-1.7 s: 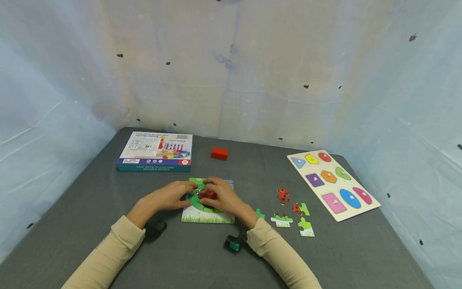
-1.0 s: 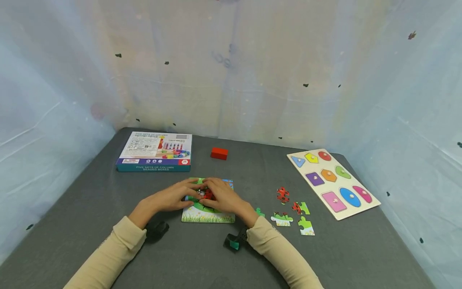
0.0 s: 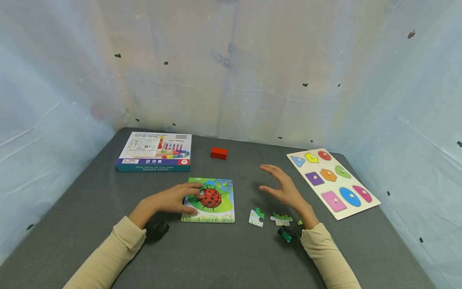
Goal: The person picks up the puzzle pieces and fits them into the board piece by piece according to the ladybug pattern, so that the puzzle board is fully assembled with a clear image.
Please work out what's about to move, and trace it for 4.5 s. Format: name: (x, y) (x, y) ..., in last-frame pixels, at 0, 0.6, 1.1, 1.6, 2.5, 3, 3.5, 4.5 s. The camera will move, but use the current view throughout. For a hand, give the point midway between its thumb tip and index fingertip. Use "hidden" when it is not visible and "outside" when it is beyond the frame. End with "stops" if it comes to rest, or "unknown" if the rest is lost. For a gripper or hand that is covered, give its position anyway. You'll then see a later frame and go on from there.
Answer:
red black-spotted puzzle piece: (282, 194) (282, 194) (282, 193) (283, 193) (268, 186) (235, 187) (216, 192) (212, 196)
right hand: (258, 179) (279, 182) (278, 194) (277, 195) (264, 189) (230, 191) (211, 198) (205, 202)

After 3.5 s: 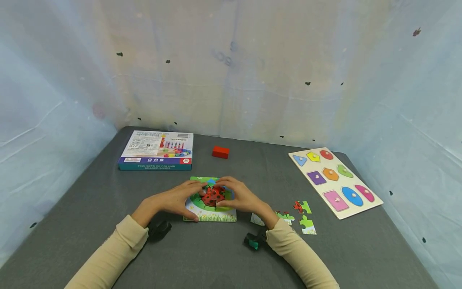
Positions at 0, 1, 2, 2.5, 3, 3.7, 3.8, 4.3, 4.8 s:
right hand: (212, 197) (206, 201) (209, 198) (209, 197) (223, 191) (267, 187) (273, 188) (294, 197) (298, 207)

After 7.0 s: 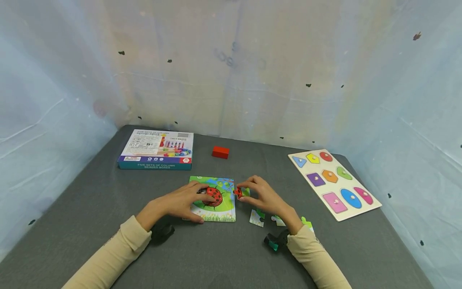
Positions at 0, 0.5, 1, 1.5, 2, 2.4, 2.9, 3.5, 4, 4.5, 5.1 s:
red and green puzzle piece: (242, 192) (226, 195) stops
right hand: (236, 195) (220, 198) (215, 200) (216, 200) (217, 199) (222, 193) (221, 192) (219, 191) (219, 192) (219, 193) (238, 194)

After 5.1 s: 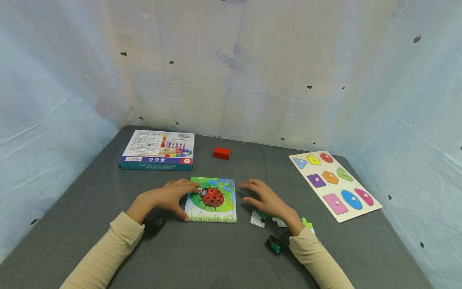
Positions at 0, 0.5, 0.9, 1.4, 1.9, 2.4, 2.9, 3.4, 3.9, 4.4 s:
white and dark green corner puzzle piece: (258, 218) (258, 218) (258, 216) (258, 216) (254, 210) (227, 203) (203, 206) stops
right hand: (239, 195) (251, 212) (253, 217) (254, 218) (249, 212) (222, 206) (198, 209) (194, 210) stops

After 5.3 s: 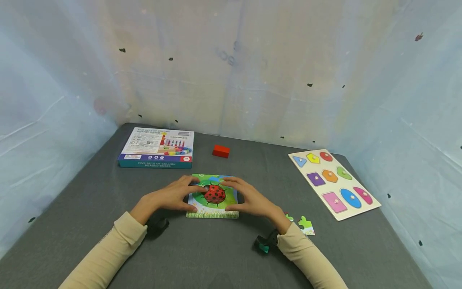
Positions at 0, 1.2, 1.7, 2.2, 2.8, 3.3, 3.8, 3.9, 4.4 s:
green and white ladybug-legs puzzle piece: (289, 218) (283, 218) (280, 216) (246, 208) (214, 206) stops
right hand: (221, 198) (277, 217) (271, 218) (238, 211) (206, 208) (206, 208) (205, 209) (205, 209) (206, 204)

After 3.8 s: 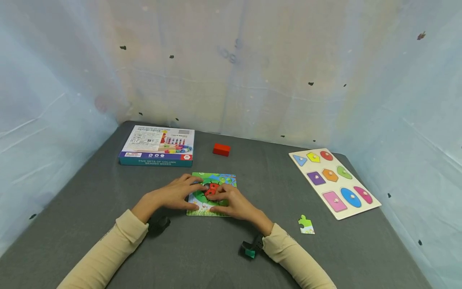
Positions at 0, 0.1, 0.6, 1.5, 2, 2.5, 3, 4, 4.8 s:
lime and white corner puzzle piece: (306, 226) (306, 226) (306, 226) (306, 226) (306, 226) (306, 226) (306, 226) (305, 220) (296, 215)
left hand: (200, 200) (200, 200) (201, 199) (206, 206) stops
right hand: (205, 207) (205, 207) (206, 202) (216, 191) (255, 192) (291, 207) (302, 221) (301, 220) (291, 215)

